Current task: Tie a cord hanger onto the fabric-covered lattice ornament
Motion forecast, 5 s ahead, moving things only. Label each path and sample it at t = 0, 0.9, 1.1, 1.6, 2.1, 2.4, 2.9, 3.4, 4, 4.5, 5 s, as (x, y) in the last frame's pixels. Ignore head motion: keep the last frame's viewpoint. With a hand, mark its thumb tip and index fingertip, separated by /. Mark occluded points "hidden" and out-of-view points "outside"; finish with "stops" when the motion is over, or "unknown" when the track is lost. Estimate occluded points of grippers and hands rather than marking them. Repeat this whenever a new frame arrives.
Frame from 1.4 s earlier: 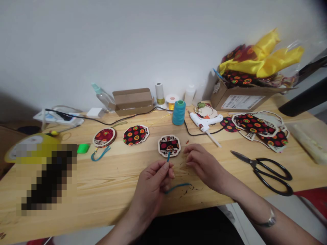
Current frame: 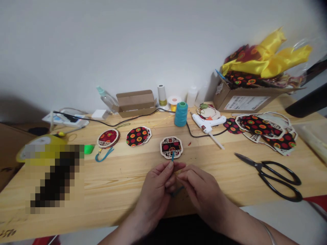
teal cord bundle: (173, 161) (171, 159) (171, 159) (172, 159) (178, 163) (185, 186) (191, 164) (214, 149) (189, 177) (181, 185) (175, 201)
left hand: (174, 162)/(183, 165) (174, 161)/(180, 165) (174, 162)/(181, 166) (173, 162)/(178, 165) (178, 166)/(181, 172) (183, 170)/(183, 185) (184, 175)/(188, 181) (169, 166)/(171, 156) (188, 179)/(194, 198) (183, 171)/(186, 178) (177, 166)/(180, 170)
right hand: (183, 179)/(176, 186) (181, 188)/(172, 191) (180, 188)/(171, 193) (179, 189)/(170, 193) (185, 163)/(181, 157) (180, 168)/(179, 168) (197, 147)/(195, 152) (241, 130)/(242, 142) (195, 201)/(185, 208) outside outside

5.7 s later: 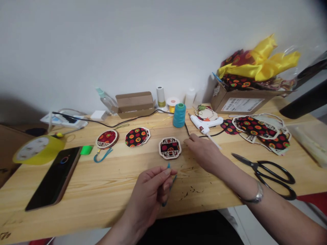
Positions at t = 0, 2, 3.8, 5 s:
teal cord bundle: (168, 194) (165, 197) (165, 197) (188, 175)
black scissors: (260, 169) (210, 191) hidden (260, 166)
left hand: (172, 169)/(177, 173) (171, 170)/(174, 172) (149, 156)/(169, 163) (149, 162)/(155, 148)
right hand: (197, 150)/(188, 148) (208, 207)/(205, 203) unknown

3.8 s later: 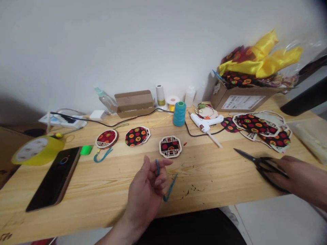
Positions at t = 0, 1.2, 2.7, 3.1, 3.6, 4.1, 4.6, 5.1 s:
teal cord bundle: (167, 196) (189, 174) (175, 132) (172, 135) (171, 144) (171, 152) (175, 150) (178, 147)
left hand: (149, 155)/(169, 162) (149, 162)/(156, 148) (174, 136)/(176, 138) (175, 138)/(178, 140) (173, 137)/(176, 143) (176, 140)/(178, 146) (177, 142)/(180, 147) (179, 144)/(183, 145)

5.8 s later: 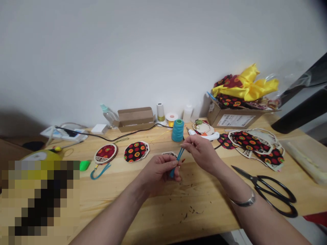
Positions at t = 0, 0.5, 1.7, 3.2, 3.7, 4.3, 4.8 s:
left hand: (179, 163)/(180, 167) (165, 151)/(167, 141) (175, 156)/(180, 162) (174, 155)/(176, 160) (176, 155)/(177, 162) (177, 156)/(176, 163) (172, 154)/(176, 164)
right hand: (182, 144)/(186, 150) (182, 150)/(186, 155) (178, 152)/(181, 158) (180, 156)/(181, 159) (180, 151)/(180, 156) stops

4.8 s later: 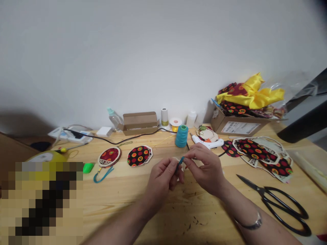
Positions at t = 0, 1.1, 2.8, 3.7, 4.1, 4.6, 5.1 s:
teal cord bundle: (180, 163) (181, 163) (176, 160) (134, 139) (158, 148) (162, 149) (164, 151)
teal thread cone: (182, 136) (182, 136) (182, 136) (182, 136) (182, 136) (182, 137) (164, 131)
thin gold thread: hidden hidden hidden (156, 134) (172, 143) (173, 169) (173, 169)
left hand: (177, 160)/(180, 171) (180, 164)/(184, 169) (176, 159)/(178, 165) (137, 139)/(139, 140) (159, 147)/(162, 151) (164, 149)/(166, 154) (165, 151)/(168, 156)
right hand: (186, 157)/(184, 163) (186, 158)/(184, 165) (179, 157)/(180, 163) (143, 141)/(143, 137) (181, 156)/(176, 159) (182, 138)/(187, 124) (164, 129)/(166, 121)

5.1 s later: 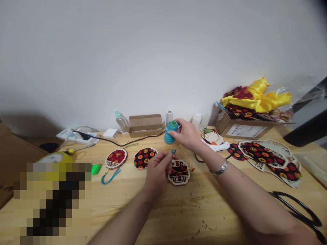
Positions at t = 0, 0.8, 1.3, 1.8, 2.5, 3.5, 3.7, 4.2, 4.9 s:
teal cord bundle: (173, 152) (168, 149) (168, 148) (179, 156) (180, 157) stops
thin gold thread: (186, 158) (183, 149) (183, 149) (186, 149) stops
left hand: (174, 153)/(176, 158) (169, 149)/(172, 152) (170, 149)/(172, 152) (180, 157)/(181, 162) (182, 157)/(182, 162) stops
right hand: (171, 131)/(173, 123) (178, 170)/(179, 172) (180, 166)/(179, 171) (183, 160)/(186, 165) (181, 160)/(182, 164) (184, 162)/(184, 165) (184, 161)/(185, 163) (184, 162)/(183, 162) (187, 160)/(182, 163)

